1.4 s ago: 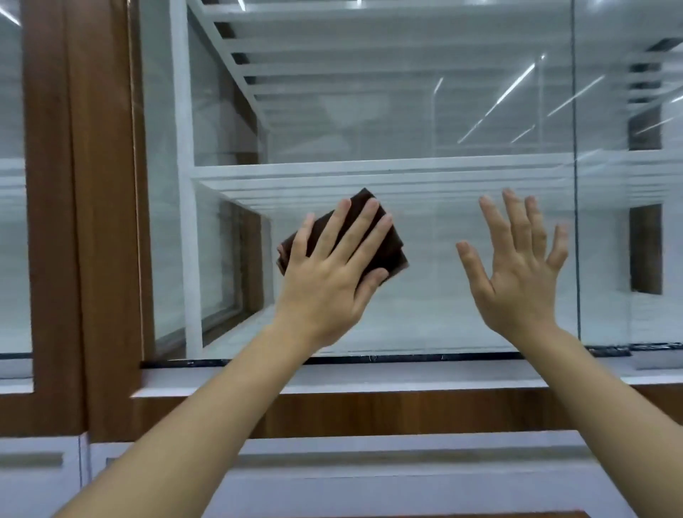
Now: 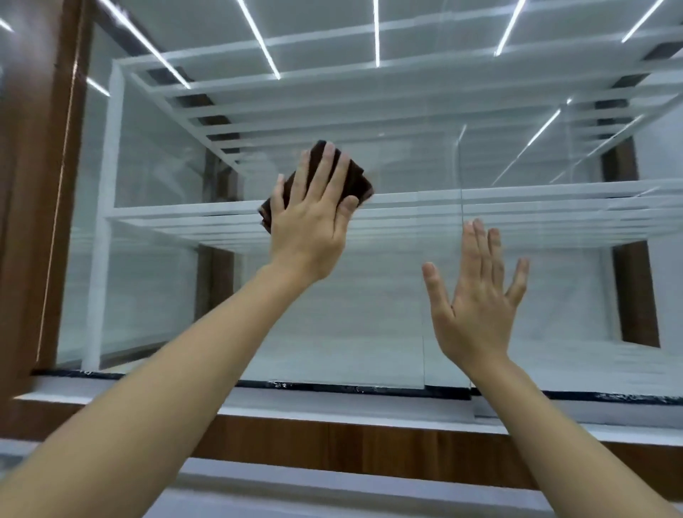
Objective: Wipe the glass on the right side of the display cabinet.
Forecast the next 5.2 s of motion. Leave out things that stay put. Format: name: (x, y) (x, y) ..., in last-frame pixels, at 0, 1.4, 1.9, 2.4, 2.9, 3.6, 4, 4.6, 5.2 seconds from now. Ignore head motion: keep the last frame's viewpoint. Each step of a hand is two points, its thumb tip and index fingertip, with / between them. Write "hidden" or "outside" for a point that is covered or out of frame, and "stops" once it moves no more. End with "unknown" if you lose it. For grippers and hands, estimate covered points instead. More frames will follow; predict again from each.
dark brown folded rag: (317, 189) outside outside outside (612, 19) outside outside outside (628, 91)
left hand: (354, 211)/(350, 169) outside outside outside (642, 39)/outside outside outside outside (654, 107)/(635, 65)
right hand: (435, 265)/(473, 223) (457, 6)/outside outside outside outside outside outside outside outside

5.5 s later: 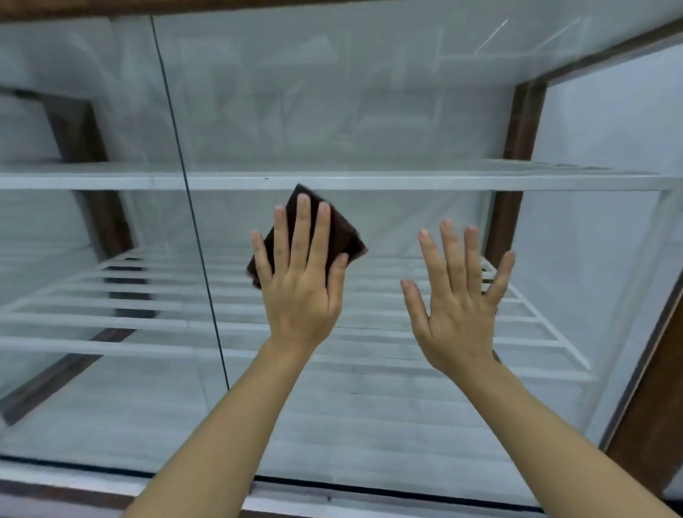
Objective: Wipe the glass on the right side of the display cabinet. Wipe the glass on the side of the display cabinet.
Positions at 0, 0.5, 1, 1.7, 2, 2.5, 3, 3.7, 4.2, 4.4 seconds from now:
dark brown folded rag: (306, 238) (284, 271) (307, 446) (423, 357) (460, 439) (513, 433) (515, 480) (501, 506) outside outside
left hand: (335, 250)/(307, 207) (313, 284)/(285, 246) (336, 453)/(324, 422) (456, 388)/(463, 356) (478, 456)/(511, 440) (535, 434)/(568, 412) (540, 512)/(554, 477) (483, 498)/(478, 488) outside/(647, 508) outside
right hand: (411, 275)/(431, 229) (409, 352)/(423, 316) (449, 453)/(467, 424) (501, 457)/(527, 421) (551, 472)/(576, 443) (589, 465)/(645, 452) outside/(654, 488) (530, 499)/(532, 487) outside outside

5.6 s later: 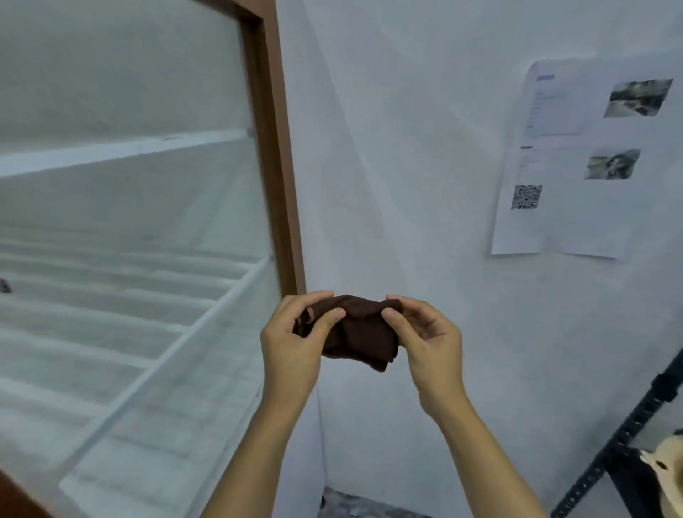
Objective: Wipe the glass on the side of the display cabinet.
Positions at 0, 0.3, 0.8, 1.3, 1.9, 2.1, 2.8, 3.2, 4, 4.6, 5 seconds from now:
dark brown folded rag: (352, 330) (301, 283) (199, 223) (84, 165) (99, 164) outside (21, 55) (123, 39) (219, 58) (243, 131) (132, 88)
left hand: (339, 310)/(334, 294) (286, 272)/(279, 258) (158, 210)/(150, 191) outside (137, 136)/outside (85, 82)/outside (92, 80)/outside (165, 77)/outside (239, 84)/(233, 27) (268, 163)/(261, 120) (169, 109)/(113, 31)
right hand: (388, 313)/(387, 302) (323, 262)/(321, 252) (211, 191)/(209, 177) (119, 110)/(121, 106) (152, 119)/(145, 110) (202, 107)/(194, 89) (249, 124)/(248, 94) (252, 126)/(250, 97) (282, 137)/(280, 103) (286, 138)/(277, 106) (252, 160)/(253, 126)

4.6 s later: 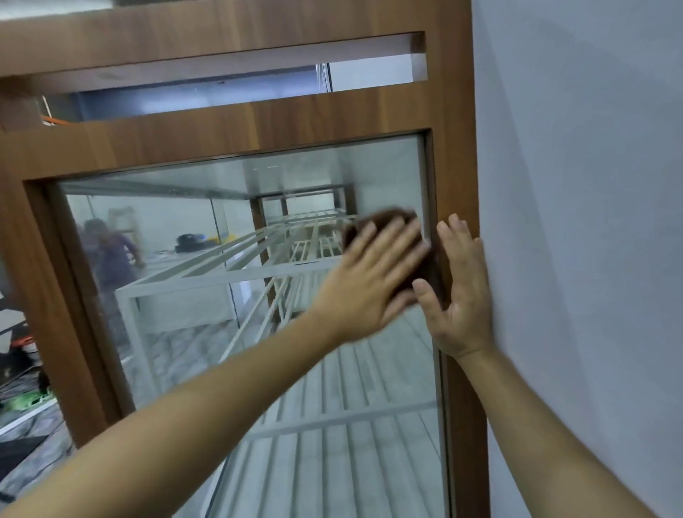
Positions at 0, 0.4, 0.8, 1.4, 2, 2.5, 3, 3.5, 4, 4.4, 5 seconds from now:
dark brown folded rag: (386, 254) (238, 241) (135, 263) (164, 386) (197, 383) (266, 404) (332, 407) (371, 426) (372, 507) outside outside
left hand: (414, 293)/(421, 241) (270, 250)/(236, 206) (165, 254)/(109, 230) (192, 381)/(140, 365) (231, 372)/(179, 355) (307, 405)/(276, 365) (350, 436)/(362, 391) (384, 442)/(392, 399) outside/(389, 487) outside outside
right hand: (422, 270)/(443, 224) (364, 292)/(379, 254) (291, 370)/(302, 329) (292, 382)/(307, 343) (330, 446)/(349, 408) (383, 449)/(404, 410) (428, 418)/(458, 385) (431, 420)/(458, 385) (440, 484)/(447, 447) outside/(429, 486) outside

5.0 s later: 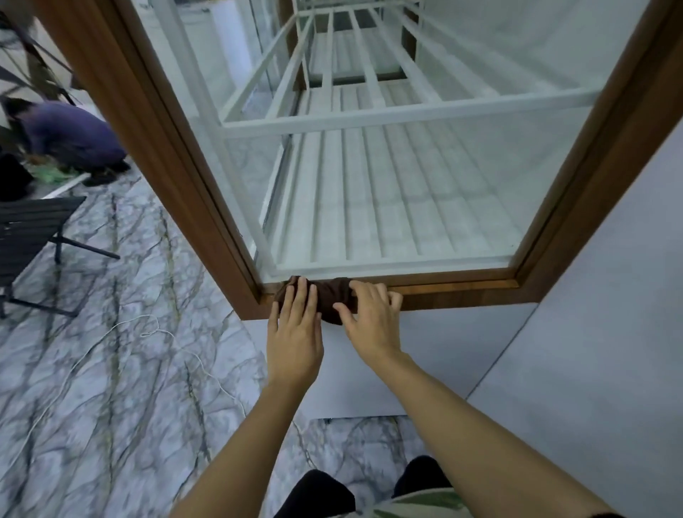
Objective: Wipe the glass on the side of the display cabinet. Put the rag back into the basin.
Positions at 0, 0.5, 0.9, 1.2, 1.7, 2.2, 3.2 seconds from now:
dark brown folded rag: (318, 299) (331, 302) (330, 299) (362, 300) (513, 312) outside hidden
left hand: (315, 314)/(309, 286) (313, 303)/(318, 288) (314, 292)/(293, 289) (346, 293)/(336, 296) (530, 313)/(535, 303) outside unknown
right hand: (338, 306)/(351, 291) (358, 300)/(365, 295) (349, 302)/(359, 286) (387, 294)/(388, 285) (526, 338)/(542, 308) outside unknown

